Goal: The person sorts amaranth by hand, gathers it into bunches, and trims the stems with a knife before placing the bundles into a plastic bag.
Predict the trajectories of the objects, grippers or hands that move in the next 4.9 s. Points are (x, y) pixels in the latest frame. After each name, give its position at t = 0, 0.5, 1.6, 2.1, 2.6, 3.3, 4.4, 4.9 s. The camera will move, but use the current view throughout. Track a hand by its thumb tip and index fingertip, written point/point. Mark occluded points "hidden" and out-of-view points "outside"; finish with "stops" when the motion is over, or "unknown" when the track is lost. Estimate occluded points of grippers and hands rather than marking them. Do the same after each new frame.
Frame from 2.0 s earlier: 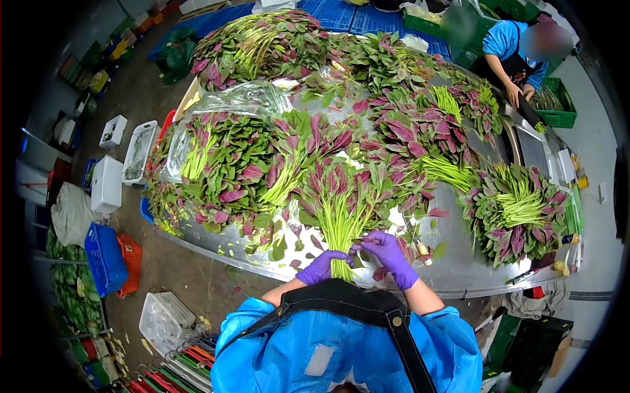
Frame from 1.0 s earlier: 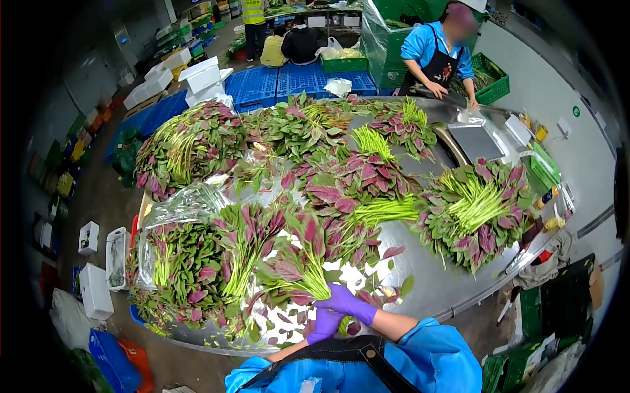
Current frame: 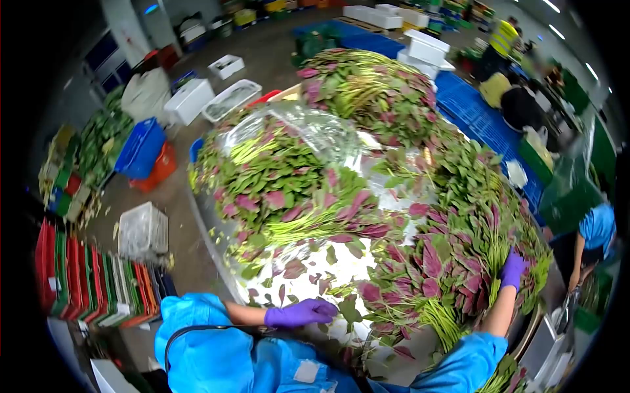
bunch of red-green amaranth: (330, 218) (336, 219) (360, 257) (290, 250) (241, 321) (252, 278) (242, 304) (246, 309)
left hand: (330, 321)/(337, 313) (304, 242)/(300, 213) (312, 281)/(319, 267) (260, 325)/(288, 306) (211, 333)/(258, 341) (239, 269)/(252, 277) (220, 309)/(244, 309) (211, 312)/(239, 318)
right hand: (505, 270)/(513, 243) (300, 257)/(306, 246) (333, 279)/(331, 274) (319, 323)/(323, 290) (298, 346)/(289, 317) (311, 329)/(333, 311) (258, 322)/(269, 301) (281, 335)/(283, 321)

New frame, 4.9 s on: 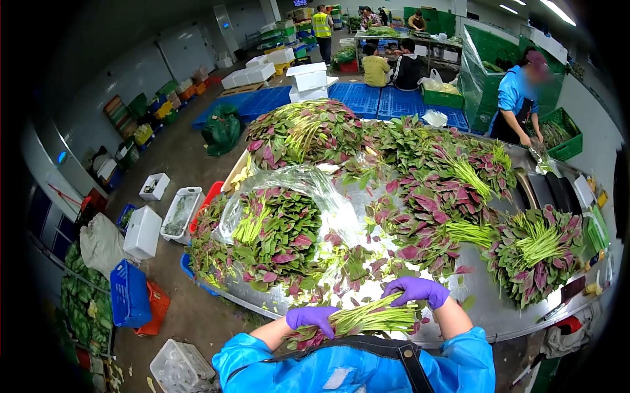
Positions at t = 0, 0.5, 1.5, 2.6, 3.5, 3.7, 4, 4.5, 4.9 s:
bunch of red-green amaranth: (349, 321) (344, 297) (345, 296) (334, 294) (357, 311) (359, 307) (392, 255) (374, 264) (388, 223)
left hand: (332, 338)/(353, 326) (327, 324)/(351, 305) (347, 318)/(358, 294) (324, 316)/(341, 290) (354, 317)/(377, 302) (362, 303)/(384, 288) (350, 282)/(370, 276) (383, 306)/(390, 304) (388, 301)/(396, 303)
right hand: (390, 308)/(381, 300) (391, 287)/(384, 271) (382, 278)/(394, 252) (416, 260)/(416, 252) (400, 321)/(376, 300) (410, 327)/(396, 320) (413, 290)/(409, 286) (392, 293)/(390, 294) (438, 246)/(432, 239)

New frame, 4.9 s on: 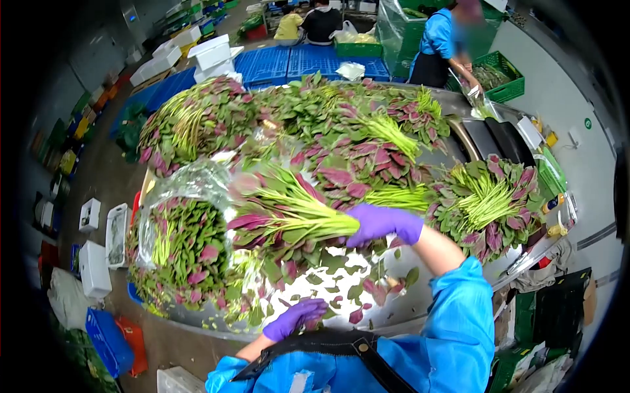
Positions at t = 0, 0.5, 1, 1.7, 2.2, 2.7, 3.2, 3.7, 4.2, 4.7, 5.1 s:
bunch of red-green amaranth: (290, 216) (366, 137) stops
large bunch of red-green amaranth: hidden hidden hidden (176, 224) (176, 224) (176, 224) (172, 227) (169, 226) (175, 224) (156, 214) (161, 218)
clear plastic bag: (189, 185) (189, 185) (189, 185) (189, 185) (189, 165) (198, 171) stops
right hand: (350, 244)/(341, 235) (398, 115)/(397, 116) (378, 123)/(365, 107) (175, 252)/(163, 241) (161, 167)/(165, 164) (176, 249)/(156, 253) (176, 247)/(165, 251) (174, 242)/(164, 246) (170, 228)/(170, 225) (143, 210)/(147, 216) (142, 235)/(147, 228)

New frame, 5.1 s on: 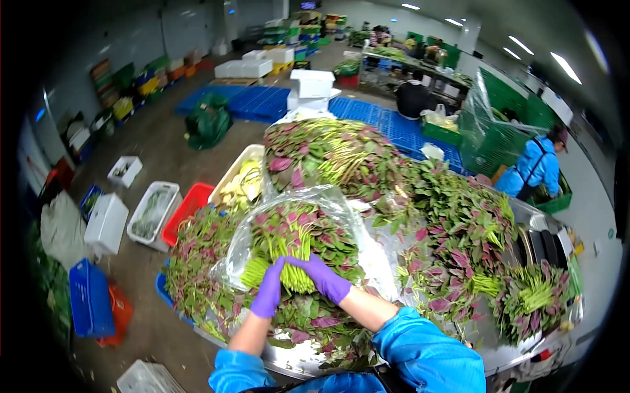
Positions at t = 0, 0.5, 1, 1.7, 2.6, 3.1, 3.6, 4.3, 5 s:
large bunch of red-green amaranth: (295, 246) (320, 324) (374, 346) (373, 340) (375, 331) (373, 331) (371, 331) (381, 340) (415, 355)
wooden-handled knife: hidden hidden hidden (454, 335) (429, 343) (422, 340) (429, 370) (473, 344) (473, 344)
left hand: (281, 261)/(291, 258) (391, 358)/(379, 345) (419, 368)/(416, 366) (406, 356)/(419, 331) (411, 344)/(413, 323) (410, 343)/(412, 323) (409, 337)/(406, 320) (408, 341)/(412, 313) (417, 350)/(410, 345)
right hand: (289, 261)/(287, 253) (403, 363)/(379, 335) (414, 342)/(407, 348) (455, 336)/(462, 326) (437, 353)/(440, 344) (420, 346)/(423, 343) (439, 376)/(440, 371) (391, 352)/(388, 333) (441, 349)/(429, 344)

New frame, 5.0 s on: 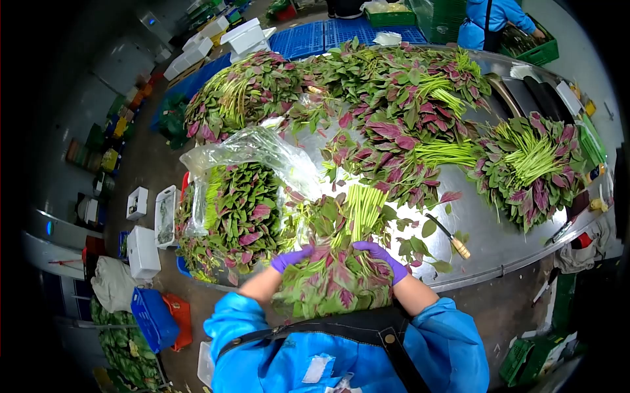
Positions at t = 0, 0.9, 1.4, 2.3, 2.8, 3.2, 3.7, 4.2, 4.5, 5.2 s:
large bunch of red-green amaranth: (343, 257) (349, 254) (338, 252) (330, 268) (329, 275) (332, 277) (335, 291) (347, 281) (348, 292) (353, 282)
left hand: (321, 250)/(329, 245) (346, 287)/(352, 277) (330, 296)/(334, 270) (302, 301)/(323, 269) (301, 308)/(325, 273) (306, 311)/(327, 276) (310, 315)/(332, 279) (296, 315)/(317, 294) (318, 306)/(335, 279) (311, 302)/(326, 293)
right hand: (354, 248)/(342, 242) (365, 276)/(361, 272) (349, 269)/(347, 265) (364, 275)/(371, 242) (349, 271)/(345, 245) (369, 245)/(368, 216) (346, 252)/(344, 208) (383, 196)/(376, 175) (358, 254)/(340, 228) (392, 234)/(384, 228)

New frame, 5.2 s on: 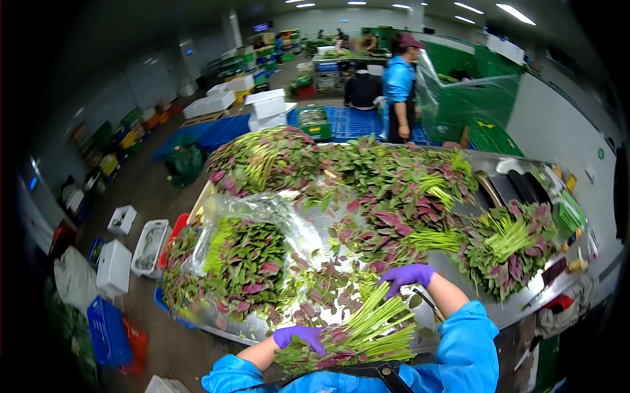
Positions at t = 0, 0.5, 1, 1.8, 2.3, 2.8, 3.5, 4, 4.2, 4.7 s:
large bunch of red-green amaranth: (352, 336) (358, 340) (358, 330) (350, 333) (340, 327) (338, 326) (329, 327) (331, 325) (331, 327) (327, 328)
left hand: (311, 351)/(325, 345) (307, 346)/(326, 350) (327, 346)/(338, 343) (327, 347)/(339, 340) (319, 348)/(331, 341) (312, 347)/(325, 339) (308, 341)/(317, 330) (309, 342)/(317, 332) (309, 343)/(317, 332) (313, 345)/(320, 334)
right hand: (389, 297)/(383, 293) (367, 322)/(347, 303) (397, 292)/(390, 287) (380, 328)/(371, 325) (397, 320)/(387, 312) (407, 308)/(404, 303) (365, 308)/(366, 289) (364, 337)/(376, 307) (362, 338)/(366, 309) (371, 330)/(371, 308)

